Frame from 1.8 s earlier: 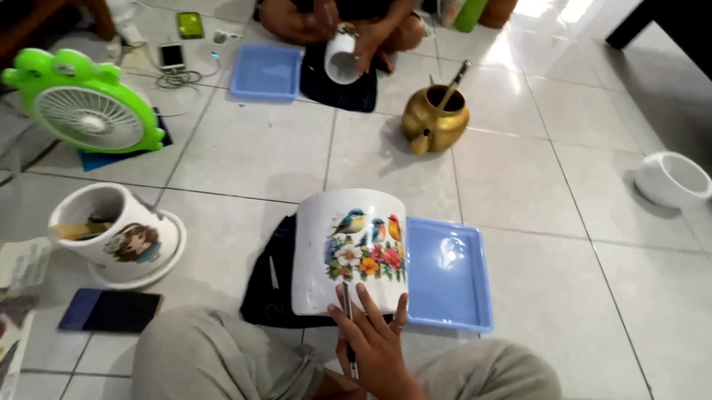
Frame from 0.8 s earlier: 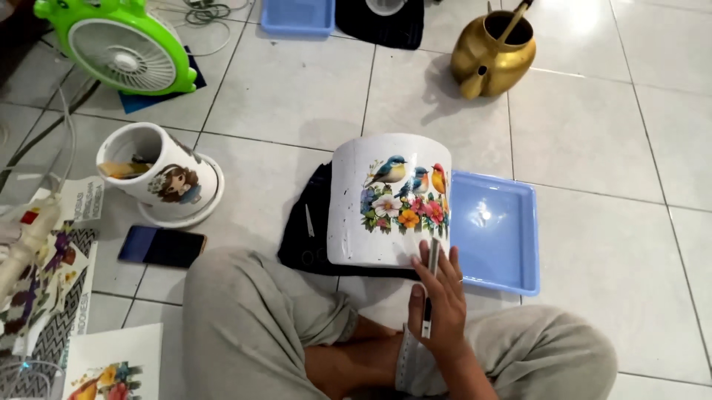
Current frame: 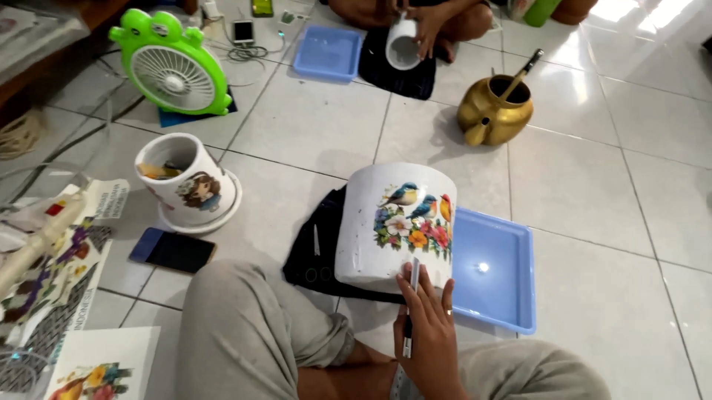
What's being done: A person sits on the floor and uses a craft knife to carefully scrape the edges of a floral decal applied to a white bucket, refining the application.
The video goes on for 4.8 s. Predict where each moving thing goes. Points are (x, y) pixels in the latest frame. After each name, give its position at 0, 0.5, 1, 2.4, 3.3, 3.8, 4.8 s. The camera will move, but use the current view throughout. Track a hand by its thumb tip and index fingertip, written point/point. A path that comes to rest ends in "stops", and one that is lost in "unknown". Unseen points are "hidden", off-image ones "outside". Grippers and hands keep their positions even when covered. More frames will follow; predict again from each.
white bucket with bird and flower decal: (397, 228) (396, 225) (389, 216) (391, 228) (394, 210) stops
silver craft knife: (411, 308) (458, 326) (450, 285) (460, 254) (459, 286) (427, 272) (422, 274)
right hand: (403, 317)/(398, 274) (453, 315)/(446, 286) (441, 287)/(446, 266) (458, 241)/(452, 230) (452, 277)/(454, 254) (417, 273)/(422, 249) (410, 273)/(414, 249)

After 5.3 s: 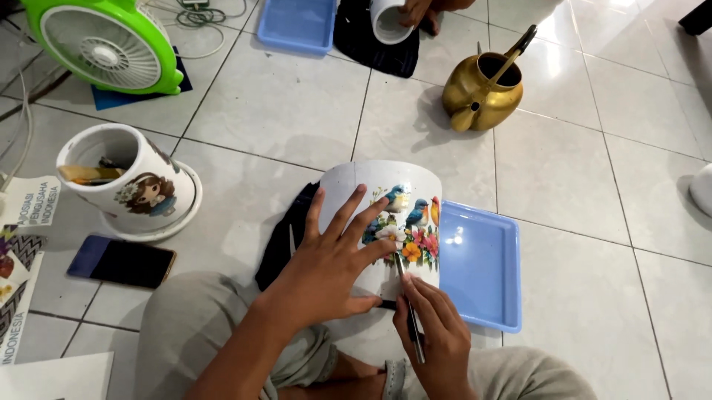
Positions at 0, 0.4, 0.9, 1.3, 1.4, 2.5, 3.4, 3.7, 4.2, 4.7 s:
silver craft knife: (409, 309) (412, 312) (410, 319) (408, 321) (410, 322) (476, 262) (444, 241) (444, 242) (443, 239) (461, 239)
left hand: (376, 300)/(390, 243) (378, 300)/(391, 240) (379, 302)/(393, 241) (379, 303)/(392, 244) (380, 302)/(392, 244) (387, 295)/(397, 265) (379, 290)/(391, 260) (378, 291)/(392, 261) (384, 302)/(393, 265) (380, 304)/(396, 267)
right hand: (398, 305)/(404, 278) (401, 309)/(405, 281) (399, 314)/(405, 290) (396, 318)/(402, 293) (398, 318)/(403, 295) (459, 259)/(454, 258) (432, 251)/(432, 248) (432, 251)/(432, 248) (432, 249)/(432, 244) (455, 240)/(452, 242)

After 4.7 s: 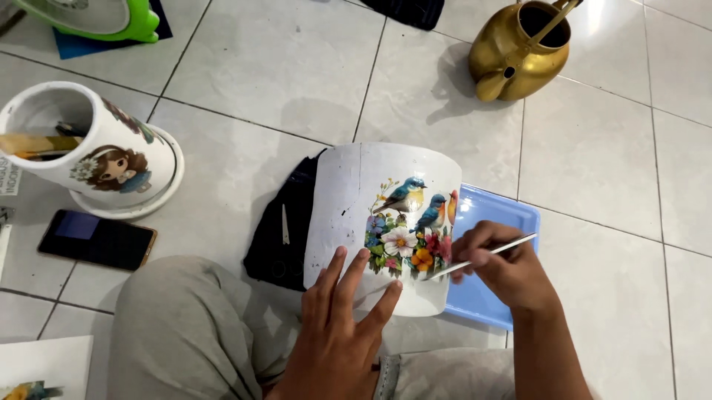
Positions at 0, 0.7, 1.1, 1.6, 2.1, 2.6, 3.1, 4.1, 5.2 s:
silver craft knife: (481, 257) (438, 331) (432, 332) (409, 338) (415, 344) (482, 271) (469, 247) (457, 243) (459, 250)
left hand: (378, 322)/(400, 286) (362, 327)/(398, 295) (363, 328)/(396, 298) (370, 328)/(396, 297) (361, 327)/(397, 296) (355, 322)/(397, 294) (364, 320)/(395, 292) (370, 324)/(393, 292) (366, 326)/(393, 293)
right hand: (474, 258)/(469, 258) (423, 331)/(430, 303) (416, 335)/(424, 309) (393, 340)/(410, 311) (402, 341)/(413, 318) (465, 267)/(462, 260) (456, 253)/(456, 249) (444, 248)/(443, 242) (443, 255)/(445, 254)

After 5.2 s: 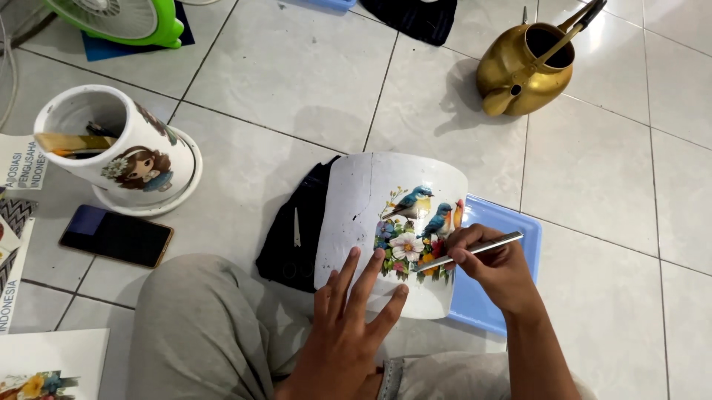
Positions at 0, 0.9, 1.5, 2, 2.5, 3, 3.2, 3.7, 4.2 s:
silver craft knife: (468, 251) (509, 257) (470, 312) (463, 304) (446, 320) (453, 310) (456, 307) (459, 303) (463, 311)
left hand: (378, 321)/(406, 289) (366, 321)/(410, 283) (387, 319)/(404, 277) (386, 318)/(403, 277) (384, 315)/(400, 272) (364, 325)/(397, 266) (369, 320)/(396, 266) (379, 346)/(399, 264) (373, 328)/(400, 267)
right hand: (453, 256)/(455, 254) (490, 251)/(497, 257) (454, 304)/(464, 303) (445, 302)/(448, 293) (426, 316)/(434, 304) (432, 311)/(435, 293) (435, 311)/(439, 294) (440, 307)/(445, 293) (439, 310)/(448, 301)

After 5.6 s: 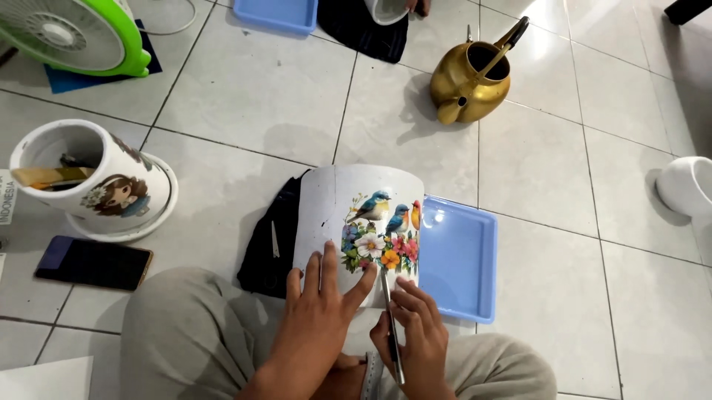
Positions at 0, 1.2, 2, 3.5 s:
white bucket with bird and flower decal: (358, 234) (359, 234) (359, 239) (369, 251)
silver craft knife: (392, 326) (401, 336) (400, 327) (432, 357)
left hand: (349, 360)/(370, 263) (334, 307)/(367, 262) (354, 305)/(360, 258) (349, 337)/(367, 320)
right hand: (381, 317)/(392, 308) (388, 327)/(394, 320) (385, 325)/(392, 309) (424, 352)/(430, 337)

